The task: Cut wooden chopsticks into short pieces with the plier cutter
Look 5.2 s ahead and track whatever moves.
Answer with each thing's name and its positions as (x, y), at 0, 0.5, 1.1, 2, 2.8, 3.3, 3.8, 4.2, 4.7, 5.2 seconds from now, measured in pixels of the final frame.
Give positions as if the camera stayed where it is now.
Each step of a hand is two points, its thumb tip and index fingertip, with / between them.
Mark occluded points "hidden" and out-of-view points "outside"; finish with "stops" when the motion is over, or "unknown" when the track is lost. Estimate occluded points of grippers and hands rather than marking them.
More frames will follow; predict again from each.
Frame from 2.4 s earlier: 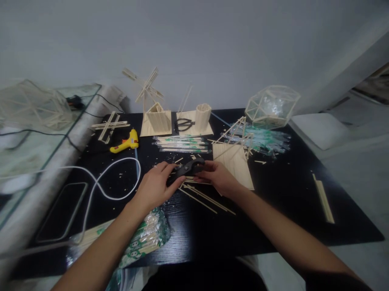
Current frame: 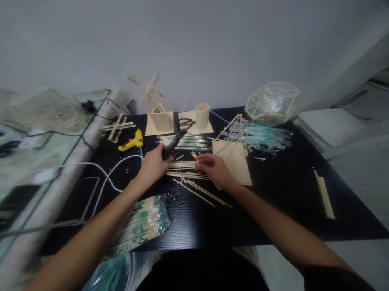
black plier cutter: (173, 144) (184, 148) (183, 151) (191, 167) (180, 161) (163, 142) (165, 143) (165, 144) (161, 142) (159, 142)
left hand: (171, 157)/(169, 155) (177, 157)/(175, 153) (195, 168)/(188, 164) (193, 176)/(188, 164) (191, 175)/(185, 162) (176, 152)/(173, 155) (173, 150)/(175, 153) (160, 146)/(173, 150) (155, 145)/(168, 148) (155, 144)/(167, 148)
right hand: (194, 165)/(195, 160) (194, 164)/(197, 162) (192, 167)/(194, 164) (192, 170)/(194, 165) (193, 171)/(194, 161) (187, 182)/(183, 184) (188, 178)/(187, 176) (194, 168)/(192, 169) (200, 124)/(200, 111) (201, 113)/(202, 111)

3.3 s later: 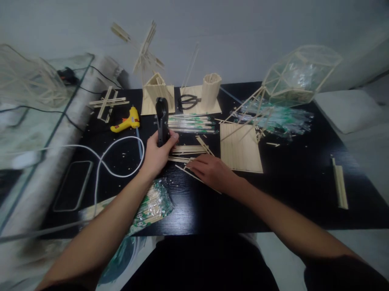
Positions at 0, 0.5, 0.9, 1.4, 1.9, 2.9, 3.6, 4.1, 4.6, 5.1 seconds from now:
black plier cutter: (162, 122) (165, 123) (165, 125) (160, 122) (158, 122) (153, 119) (150, 118) (163, 122) (172, 126) (171, 125)
left hand: (179, 134)/(175, 137) (176, 132)/(178, 136) (159, 127)/(175, 132) (154, 124)/(169, 129) (153, 124)/(168, 130) (170, 131)/(169, 136) (168, 130)/(167, 137) (176, 136)/(173, 144) (181, 141)/(179, 146) (181, 139)/(179, 144)
right hand: (191, 168)/(186, 170) (192, 164)/(191, 161) (200, 153)/(196, 155) (209, 100)/(210, 83) (209, 87)/(210, 84) (185, 139)/(192, 133) (195, 162)/(194, 166) (192, 151)/(190, 147) (183, 154)/(185, 148) (184, 154)/(183, 143)

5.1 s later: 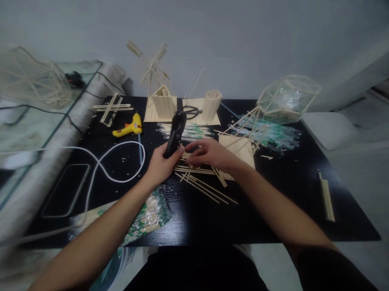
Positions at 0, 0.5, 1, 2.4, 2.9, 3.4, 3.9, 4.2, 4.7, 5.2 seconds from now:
black plier cutter: (175, 134) (183, 150) (182, 150) (178, 139) (185, 143) (186, 146) (186, 147) (185, 146) (184, 146) (182, 139)
left hand: (185, 148)/(181, 153) (192, 161)/(188, 151) (189, 159)/(184, 149) (179, 147)/(176, 141) (181, 152)/(177, 144) (180, 156)/(175, 156) (177, 158)/(174, 158) (179, 157)/(174, 155) (185, 153)/(176, 158) (176, 145)/(174, 161)
right hand: (187, 163)/(186, 152) (189, 149)/(192, 141) (188, 151)/(192, 143) (197, 137)/(209, 132) (203, 141)/(206, 141) (203, 141)/(208, 141) (202, 142)/(207, 143) (202, 140)/(206, 141) (199, 140)/(205, 136) (203, 148)/(203, 143)

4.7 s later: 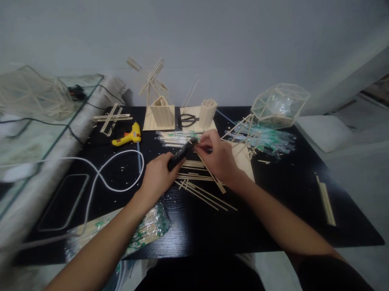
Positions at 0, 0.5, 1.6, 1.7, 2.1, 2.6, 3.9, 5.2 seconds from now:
black plier cutter: (182, 154) (180, 147) (181, 151) (181, 151) (181, 152) (181, 153) (186, 168) (179, 143)
short chopstick piece: (193, 144) hidden (191, 143) (190, 142) (191, 143) (190, 145) (198, 154) hidden
left hand: (184, 160)/(175, 165) (174, 153)/(172, 169) (178, 157)/(173, 165) (178, 157)/(174, 164) (179, 158)/(175, 164) (179, 160)/(175, 165) (192, 170)/(178, 178) (173, 149)/(170, 168)
right hand: (196, 148)/(201, 144) (201, 155)/(200, 150) (193, 147)/(193, 156) (194, 148)/(194, 156) (196, 148)/(191, 155) (193, 149)/(203, 162) (197, 156)/(201, 160) (192, 174)/(192, 179)

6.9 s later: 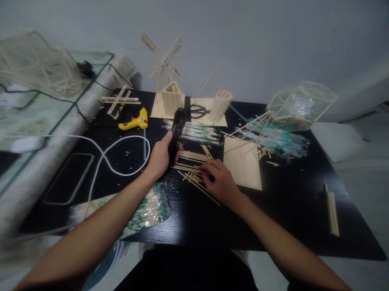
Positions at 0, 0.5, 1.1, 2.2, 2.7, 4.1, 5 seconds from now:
black plier cutter: (176, 133) (182, 135) (186, 135) (202, 154) (204, 158) (204, 159) (188, 131)
left hand: (169, 131)/(181, 148) (174, 133)/(185, 150) (177, 135)/(187, 153) (199, 162)/(191, 154) (201, 165)/(193, 157) (201, 165)/(190, 161) (184, 141)/(181, 151)
right hand: (203, 170)/(198, 172) (198, 178)/(198, 181) (197, 179)/(198, 180) (216, 160)/(213, 163) (218, 160)/(216, 169) (217, 159)/(215, 167) (218, 159)/(213, 154)

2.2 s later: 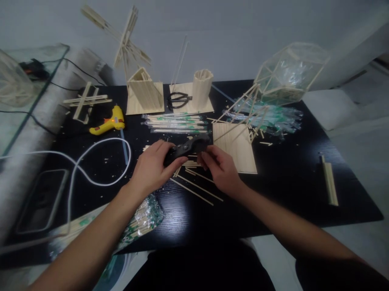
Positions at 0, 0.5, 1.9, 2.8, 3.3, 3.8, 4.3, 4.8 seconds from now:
black plier cutter: (187, 148) (190, 152) (190, 152) (167, 125) (163, 123) (188, 153) stops
left hand: (184, 158)/(177, 150) (187, 161)/(178, 152) (187, 161)/(176, 157) (163, 137)/(164, 149) (160, 135)/(164, 145) (186, 161)/(178, 151) stops
right hand: (202, 152)/(200, 156) (204, 152)/(204, 162) (203, 152)/(203, 160) (204, 151)/(198, 146) (200, 153)/(201, 147) (197, 156)/(198, 157) (197, 156)/(197, 160) (198, 155)/(198, 162)

